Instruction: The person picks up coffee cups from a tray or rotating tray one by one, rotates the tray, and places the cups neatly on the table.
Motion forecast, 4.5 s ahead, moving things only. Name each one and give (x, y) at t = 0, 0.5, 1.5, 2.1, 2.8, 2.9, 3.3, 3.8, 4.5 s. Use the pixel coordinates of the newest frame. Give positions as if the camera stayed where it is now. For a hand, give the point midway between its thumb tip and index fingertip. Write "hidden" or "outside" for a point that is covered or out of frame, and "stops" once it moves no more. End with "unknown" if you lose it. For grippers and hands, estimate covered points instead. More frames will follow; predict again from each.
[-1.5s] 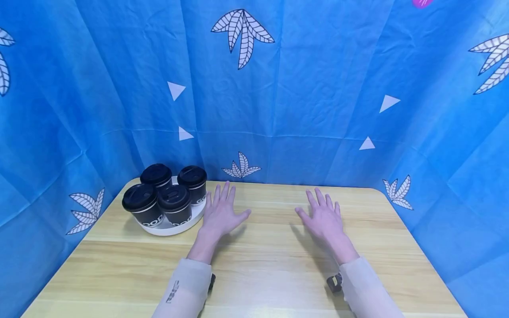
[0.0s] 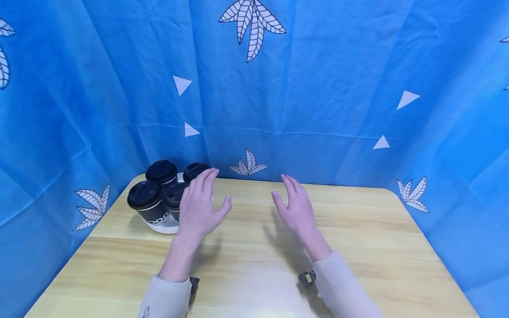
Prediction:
round white tray: (170, 215) (170, 215) (170, 215) (170, 215) (174, 208) (175, 208) (187, 207) (206, 204) (241, 204)
black lidded coffee cup: (173, 202) (173, 202) (173, 202) (173, 202) (179, 201) (181, 202) (192, 201) (211, 200) (250, 202)
black lidded coffee cup: (196, 173) (196, 173) (196, 173) (196, 173) (198, 180) (200, 180) (211, 181) (230, 180) (265, 181)
black lidded coffee cup: (148, 202) (148, 202) (148, 202) (148, 202) (148, 203) (150, 202) (162, 200) (182, 198) (221, 196)
black lidded coffee cup: (163, 175) (163, 175) (163, 175) (163, 175) (163, 173) (165, 173) (177, 172) (197, 171) (233, 171)
left hand: (220, 183) (172, 171) (104, 183) (135, 202) (140, 205) (141, 205) (153, 204) (171, 200) (206, 199)
right hand: (275, 183) (255, 176) (222, 183) (211, 189) (208, 194) (209, 194) (220, 195) (238, 196) (271, 200)

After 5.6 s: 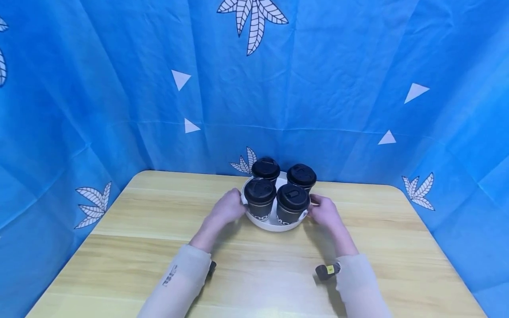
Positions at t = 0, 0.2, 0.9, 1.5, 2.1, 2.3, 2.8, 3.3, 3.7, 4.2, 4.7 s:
right hand: (306, 200) (305, 201) (309, 199) (310, 188) (296, 198) (292, 202) (289, 206) (287, 207) (289, 206) (291, 203) (294, 202)

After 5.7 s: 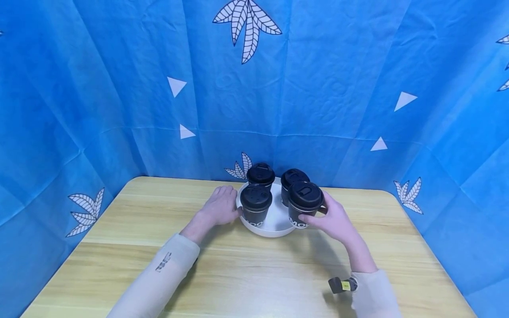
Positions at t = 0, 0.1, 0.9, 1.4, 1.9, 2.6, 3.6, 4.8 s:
black lidded coffee cup: (304, 204) (306, 203) (329, 201) (341, 200) (349, 198) (364, 196) (377, 198) (377, 199)
right hand: (301, 204) (303, 204) (327, 201) (339, 199) (348, 197) (363, 194) (377, 196) (387, 196)

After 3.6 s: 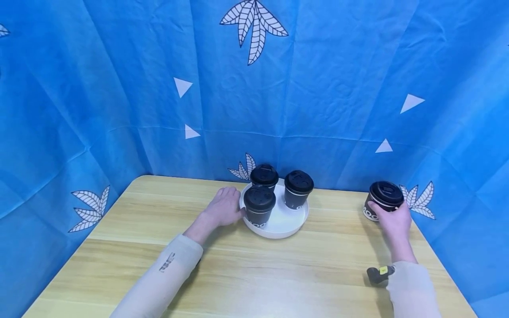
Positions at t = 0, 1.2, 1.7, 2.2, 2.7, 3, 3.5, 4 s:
right hand: (383, 199) (393, 200) (397, 191) (379, 181) (348, 183) (335, 188) (318, 196) (308, 205)

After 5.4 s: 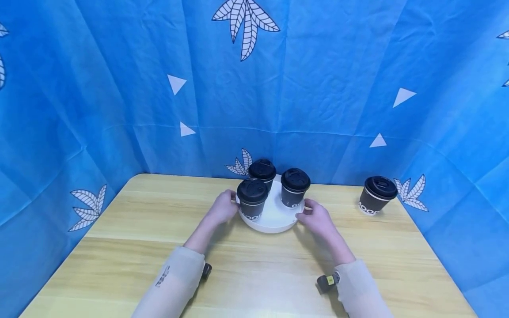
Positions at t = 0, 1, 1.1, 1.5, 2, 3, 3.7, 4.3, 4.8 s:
right hand: (299, 207) (301, 205) (301, 205) (299, 207) (299, 209) (313, 197) (306, 189) (295, 195) (293, 196)

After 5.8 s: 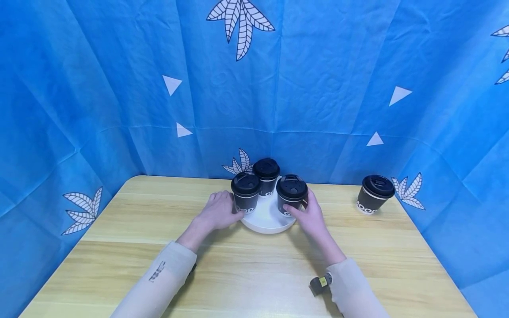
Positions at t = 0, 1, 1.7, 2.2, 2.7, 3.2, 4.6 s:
black lidded coffee cup: (291, 194) (294, 189) (308, 184) (314, 184) (320, 184) (325, 185) (340, 190)
right hand: (290, 196) (294, 189) (307, 186) (314, 185) (320, 184) (325, 185) (339, 190)

